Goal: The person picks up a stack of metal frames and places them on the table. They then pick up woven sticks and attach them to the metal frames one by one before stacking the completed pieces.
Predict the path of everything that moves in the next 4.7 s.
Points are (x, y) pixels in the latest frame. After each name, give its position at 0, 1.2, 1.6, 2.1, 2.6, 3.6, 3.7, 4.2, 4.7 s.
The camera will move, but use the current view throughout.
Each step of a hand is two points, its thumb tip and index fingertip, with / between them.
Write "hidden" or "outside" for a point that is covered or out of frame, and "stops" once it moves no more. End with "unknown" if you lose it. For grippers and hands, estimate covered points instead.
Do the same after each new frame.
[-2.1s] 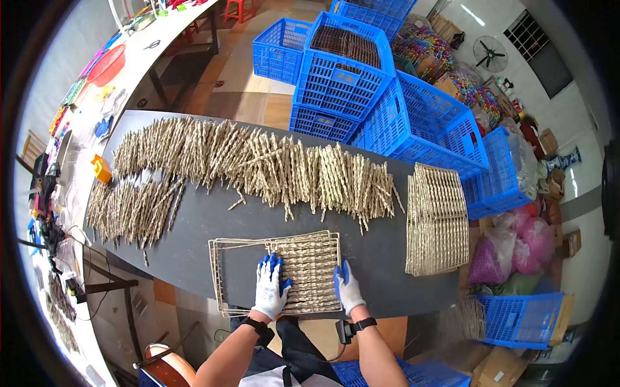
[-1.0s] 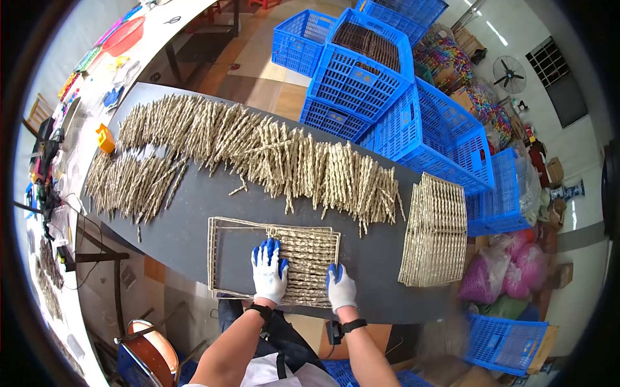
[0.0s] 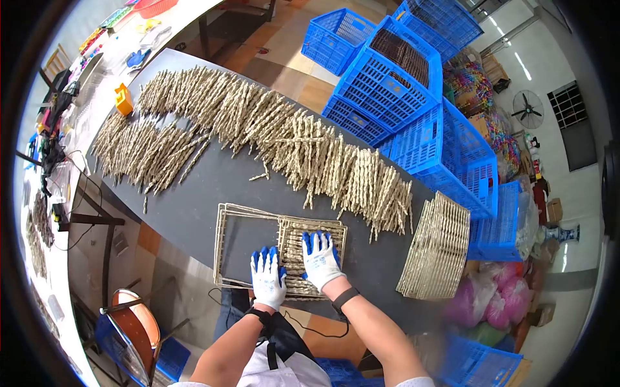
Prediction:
bunch of beige twisted sticks: (311, 242) (309, 238) (312, 241) (313, 241) (312, 240) (219, 185) (209, 180) (192, 176) (192, 176)
bunch of beige twisted sticks: (306, 279) (306, 279) (306, 279) (306, 279) (306, 279) (306, 279) (306, 279) (306, 279) (310, 266)
right hand: (304, 269)/(306, 233) (306, 253)/(303, 229) (309, 252)/(302, 231) (310, 255)/(306, 228) (310, 261)/(306, 231) (194, 171)/(206, 176) (186, 163)/(203, 169) (274, 259)/(278, 235) (307, 278)/(305, 236)

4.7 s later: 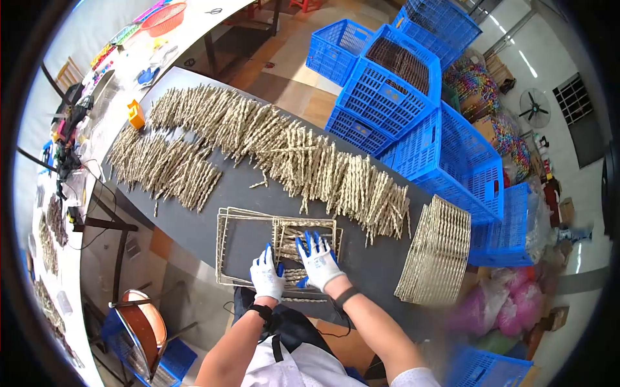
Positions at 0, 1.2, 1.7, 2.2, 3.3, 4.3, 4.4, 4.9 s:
stack of bare metal wire frames: (277, 254) (275, 255) (278, 250) (276, 257) (255, 263) (274, 255) (275, 256) (271, 252)
bunch of beige twisted sticks: (303, 267) (294, 271) (296, 271) (298, 259) (204, 187) (198, 187) stops
left hand: (281, 268)/(268, 246) (280, 258)/(266, 242) (287, 257)/(267, 242) (278, 264)/(265, 250) (263, 262)/(268, 252) (282, 267)/(269, 250) (280, 266)/(268, 249) (278, 264)/(271, 249)
right hand: (302, 280)/(300, 239) (302, 276)/(296, 245) (302, 280)/(298, 248) (301, 275)/(304, 246) (194, 183)/(224, 182) (309, 309)/(313, 302) (309, 308)/(312, 301) (309, 293)/(308, 282)

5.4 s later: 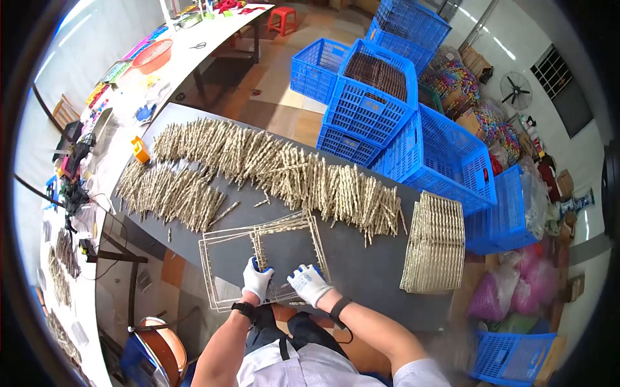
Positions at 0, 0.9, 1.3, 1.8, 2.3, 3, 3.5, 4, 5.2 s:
stack of bare metal wire frames: (263, 261) (256, 260) (260, 257) (268, 256) (275, 248) (274, 255) (283, 254) (279, 258) (269, 271)
left hand: (272, 270)/(263, 259) (269, 276)/(259, 264) (273, 272)/(263, 260) (279, 275)/(270, 262) (283, 271)/(273, 260) (286, 272)/(278, 261) (289, 273)/(282, 261) (287, 272)/(279, 262) (282, 284)/(274, 274)
right hand: (295, 287)/(293, 282) (291, 234)/(288, 231) (294, 230)/(293, 227) (290, 225)/(291, 226) (290, 221)/(288, 225) (289, 212)/(289, 208) (297, 211)/(297, 202) (295, 213)/(292, 221) (286, 249)/(281, 249)

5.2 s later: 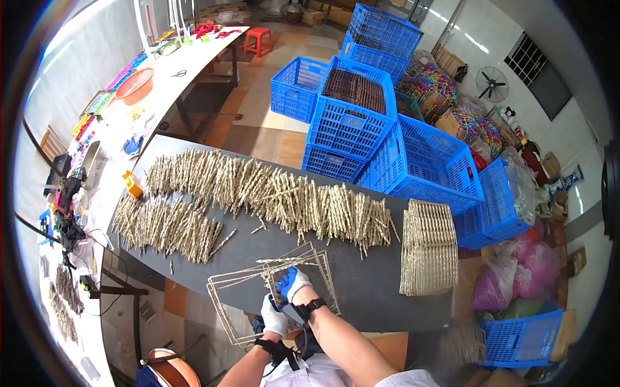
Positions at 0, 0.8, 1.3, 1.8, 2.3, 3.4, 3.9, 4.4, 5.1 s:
stack of bare metal wire frames: (273, 293) (212, 271) (171, 291) (155, 291) (152, 288) (202, 279) (376, 285) (495, 300) (482, 345)
small handful of beige twisted sticks: (287, 261) (287, 261) (269, 244) (260, 241) (212, 254) (212, 254) hidden hidden hidden
left hand: (287, 304)/(278, 295) (216, 292)/(204, 281) (174, 307)/(163, 300) (157, 304)/(148, 296) (151, 301)/(144, 294) (204, 298)/(194, 287) (377, 306)/(378, 293) (511, 315)/(520, 286) (473, 317)/(479, 305)
right hand: (285, 270)/(281, 270) (315, 317)/(312, 311) (283, 272)/(277, 248) (263, 265)/(271, 246) (234, 263)/(241, 258) (262, 284)/(259, 265) (424, 336)/(434, 327) (496, 352)/(497, 349) (485, 355)/(486, 355)

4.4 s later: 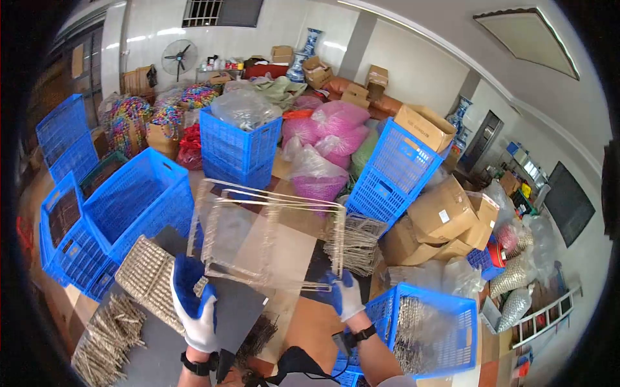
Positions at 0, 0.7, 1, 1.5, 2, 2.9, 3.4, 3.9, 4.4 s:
stack of bare metal wire frames: (269, 235) (364, 228) (361, 236) stops
left hand: (213, 296)/(180, 261) (284, 261)/(277, 246) (288, 259)/(280, 245) (269, 272)/(258, 256) (189, 339)/(173, 330) (179, 322)/(163, 314) (173, 324)/(162, 314) (174, 326)/(162, 314) (170, 329)/(162, 315)
right hand: (330, 276)/(329, 271) (378, 226)/(379, 225) (381, 239)/(382, 242) (364, 246)/(368, 247) (285, 268)/(283, 264) (168, 278)/(175, 261) (160, 279)/(168, 264) (159, 282)/(165, 265) (157, 292)/(155, 267)

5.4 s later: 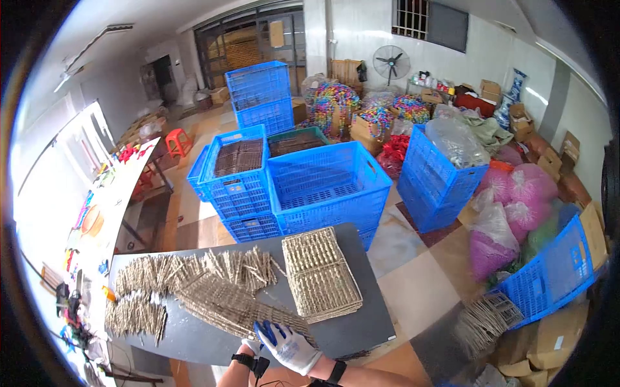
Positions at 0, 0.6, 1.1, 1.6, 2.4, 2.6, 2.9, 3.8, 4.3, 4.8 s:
stack of frames filled with sticks: (237, 308) (222, 344) (198, 328) (191, 326) (205, 347) (206, 348) (203, 344) (208, 328) (206, 326) (222, 328)
left hand: (271, 334)/(272, 326) (251, 360)/(252, 353) (226, 353)/(230, 347) (184, 342)/(193, 336) (186, 350)/(192, 347) (181, 346)/(187, 344) (182, 335)/(187, 333) (212, 333)/(221, 322) (206, 326)/(209, 309) (221, 315)/(225, 298)
right hand: (272, 342)/(259, 324) (227, 362)/(211, 349) (199, 343)/(185, 330) (198, 342)/(185, 329) (208, 352)/(210, 337) (242, 345)/(250, 338) (231, 331)/(242, 317) (248, 340)/(254, 324) (248, 336)/(252, 323) (259, 339)/(264, 329)

